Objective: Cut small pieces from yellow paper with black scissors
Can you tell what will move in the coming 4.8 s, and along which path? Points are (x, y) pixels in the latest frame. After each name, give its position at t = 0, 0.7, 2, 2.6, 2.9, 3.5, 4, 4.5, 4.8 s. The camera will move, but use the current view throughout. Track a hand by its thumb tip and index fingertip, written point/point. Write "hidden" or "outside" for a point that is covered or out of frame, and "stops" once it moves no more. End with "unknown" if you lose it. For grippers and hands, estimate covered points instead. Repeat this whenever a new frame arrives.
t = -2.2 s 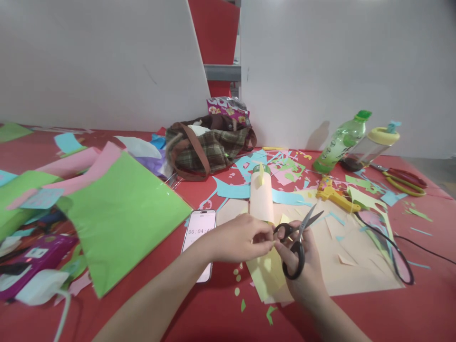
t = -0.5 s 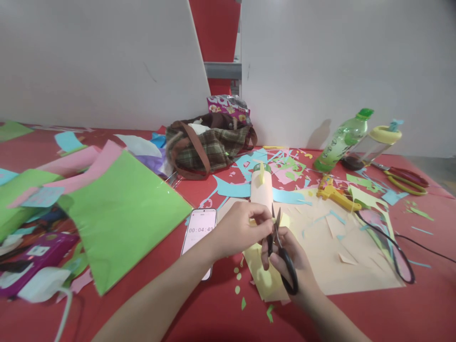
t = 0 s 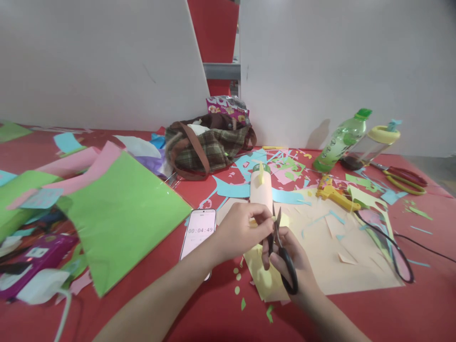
black scissors: (278, 245) (277, 245) (270, 247) (288, 240) (287, 242) (293, 239) (283, 240) (276, 246) (276, 246)
small yellow paper piece: (274, 221) (273, 222) (263, 228) (268, 244) (268, 248) (272, 240) (274, 228) (271, 223) (271, 224)
left hand: (270, 223)/(272, 234) (270, 224)/(270, 235) (257, 226)/(258, 238) (259, 249)/(260, 258) (260, 253)/(262, 261) (263, 244)/(265, 251) (267, 229)/(266, 243) (266, 223)/(266, 236) (266, 225)/(267, 236)
right hand: (271, 254)/(274, 240) (269, 254)/(272, 242) (258, 260)/(267, 245) (271, 246)/(281, 230) (269, 248)/(280, 231) (274, 241)/(286, 229) (273, 246)/(277, 232) (268, 258)/(270, 240) (268, 258)/(271, 240)

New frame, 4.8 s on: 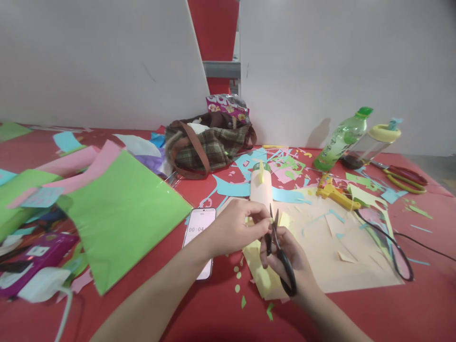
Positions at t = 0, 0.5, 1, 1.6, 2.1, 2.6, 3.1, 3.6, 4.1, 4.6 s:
black scissors: (276, 245) (280, 244) (280, 244) (280, 244) (281, 244) (282, 244) (283, 239) (288, 240) (293, 237) (293, 236)
small yellow paper piece: (271, 222) (276, 219) (276, 219) (276, 221) (278, 221) (277, 220) (273, 225) (271, 243) (275, 235) (276, 233)
left hand: (266, 223)/(268, 235) (274, 219)/(274, 233) (273, 220)/(273, 233) (272, 220)/(274, 232) (273, 221)/(274, 233) (274, 220)/(275, 233) (267, 222)/(269, 235) (263, 246)/(258, 253) (267, 238)/(268, 249) (269, 237)/(270, 248)
right hand: (269, 256)/(271, 239) (271, 248)/(274, 238) (271, 248)/(276, 240) (269, 249)/(273, 239) (271, 248)/(273, 237) (270, 248)/(274, 238) (271, 243)/(277, 233) (271, 244)/(282, 229) (276, 238)/(287, 227) (277, 238)/(285, 226)

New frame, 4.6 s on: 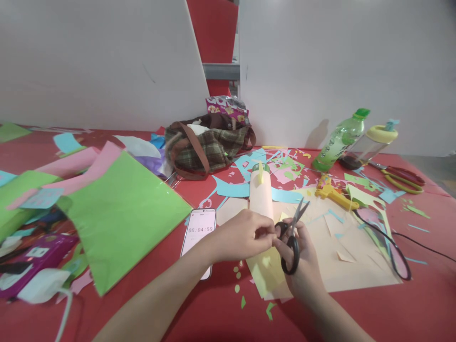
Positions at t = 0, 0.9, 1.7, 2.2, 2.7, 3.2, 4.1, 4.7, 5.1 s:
black scissors: (291, 236) (276, 243) (280, 242) (279, 242) (276, 244) (274, 244) (269, 245) (275, 241) (290, 239)
small yellow paper piece: (275, 233) (273, 219) (276, 218) (276, 217) (272, 218) (269, 218) (262, 223) (261, 221) (268, 233)
left hand: (268, 237)/(269, 247) (270, 221)/(272, 230) (273, 220)/(275, 230) (273, 219)/(275, 230) (269, 220)/(271, 231) (265, 221)/(268, 231) (255, 223)/(256, 234) (255, 222)/(252, 232) (263, 236)/(259, 245)
right hand: (276, 238)/(284, 225) (267, 251)/(272, 241) (270, 247)/(274, 239) (270, 247)/(275, 239) (266, 249)/(273, 242) (265, 251)/(272, 242) (260, 256)/(267, 244) (264, 246)/(271, 237) (273, 238)/(285, 227)

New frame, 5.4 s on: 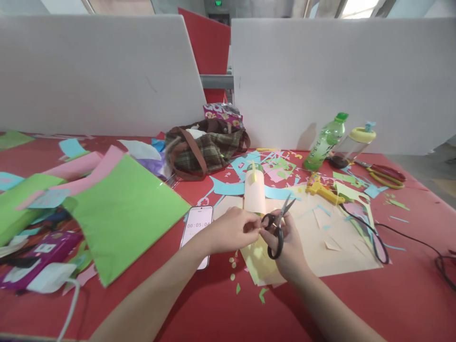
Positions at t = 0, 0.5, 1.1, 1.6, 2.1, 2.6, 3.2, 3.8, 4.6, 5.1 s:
black scissors: (276, 225) (273, 226) (274, 241) (273, 242) (274, 242) (274, 245) (275, 241) (280, 233) (281, 231) (287, 227)
small yellow paper piece: (260, 227) (259, 229) (262, 245) (261, 244) (259, 244) (259, 244) (260, 242) (257, 240) hidden hidden
left hand: (256, 231)/(252, 240) (259, 232)/(261, 232) (261, 248)/(259, 251) (259, 248)/(257, 253) (259, 245)/(258, 253) (259, 243)/(260, 252) (259, 243)/(261, 253) (256, 240)/(258, 248) (227, 250)/(231, 261) (232, 240)/(235, 247)
right hand: (261, 229)/(273, 217) (260, 231)/(269, 218) (262, 247)/(267, 231) (260, 246)/(267, 233) (261, 244)/(268, 231) (262, 245)/(270, 232) (262, 242)/(270, 230) (266, 236)/(275, 226) (268, 233)/(277, 224) (274, 229)/(284, 220)

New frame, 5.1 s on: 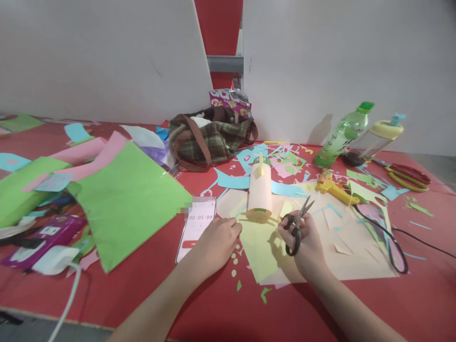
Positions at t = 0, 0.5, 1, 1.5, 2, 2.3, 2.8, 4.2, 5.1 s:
black scissors: (296, 226) (309, 219) (321, 212) (323, 207) (318, 208) (323, 207) (319, 209) (316, 209) (312, 208)
smartphone: (197, 229) (197, 229) (197, 229) (197, 229) (197, 229) (197, 229) (197, 229) (201, 230) (195, 194)
yellow paper strip: (286, 209) (286, 209) (286, 209) (286, 209) (301, 209) (308, 236) hidden hidden hidden
left hand: (235, 236)/(237, 243) (271, 274)/(280, 255) (287, 256)/(294, 241) (302, 241)/(302, 221) (300, 226)/(304, 219) (296, 238)/(301, 231) (266, 230)/(269, 220) (211, 219)/(194, 205) (208, 190)/(193, 180)
right hand: (280, 227)/(292, 218) (293, 220)/(305, 214) (304, 211)/(319, 206) (308, 207)/(321, 202) (306, 209)/(319, 202) (308, 207)/(323, 202) (305, 210)/(317, 204) (302, 210)/(313, 204) (299, 210)/(309, 205)

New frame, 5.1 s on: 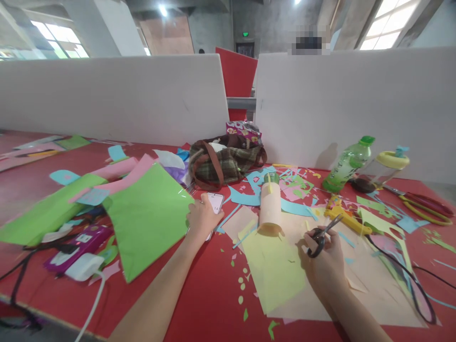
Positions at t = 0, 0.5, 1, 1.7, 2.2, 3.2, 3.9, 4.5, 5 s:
black scissors: (321, 235) (319, 236) (315, 235) (306, 252) (302, 255) (295, 262) (294, 257) (292, 255) (296, 250)
yellow paper strip: hidden hidden hidden hidden (281, 258) (279, 257) (274, 256) (269, 258) (278, 246)
left hand: (220, 210)/(207, 199) (228, 213)/(223, 204) (282, 260)/(280, 252) (274, 251)/(275, 257) (282, 263)/(284, 271) (280, 257)/(280, 273) (277, 262)/(279, 270) (271, 245)/(271, 253) (272, 243)/(271, 252)
right hand: (308, 236)/(318, 231) (304, 235)/(315, 229) (302, 236)/(312, 229) (291, 247)/(302, 240) unknown

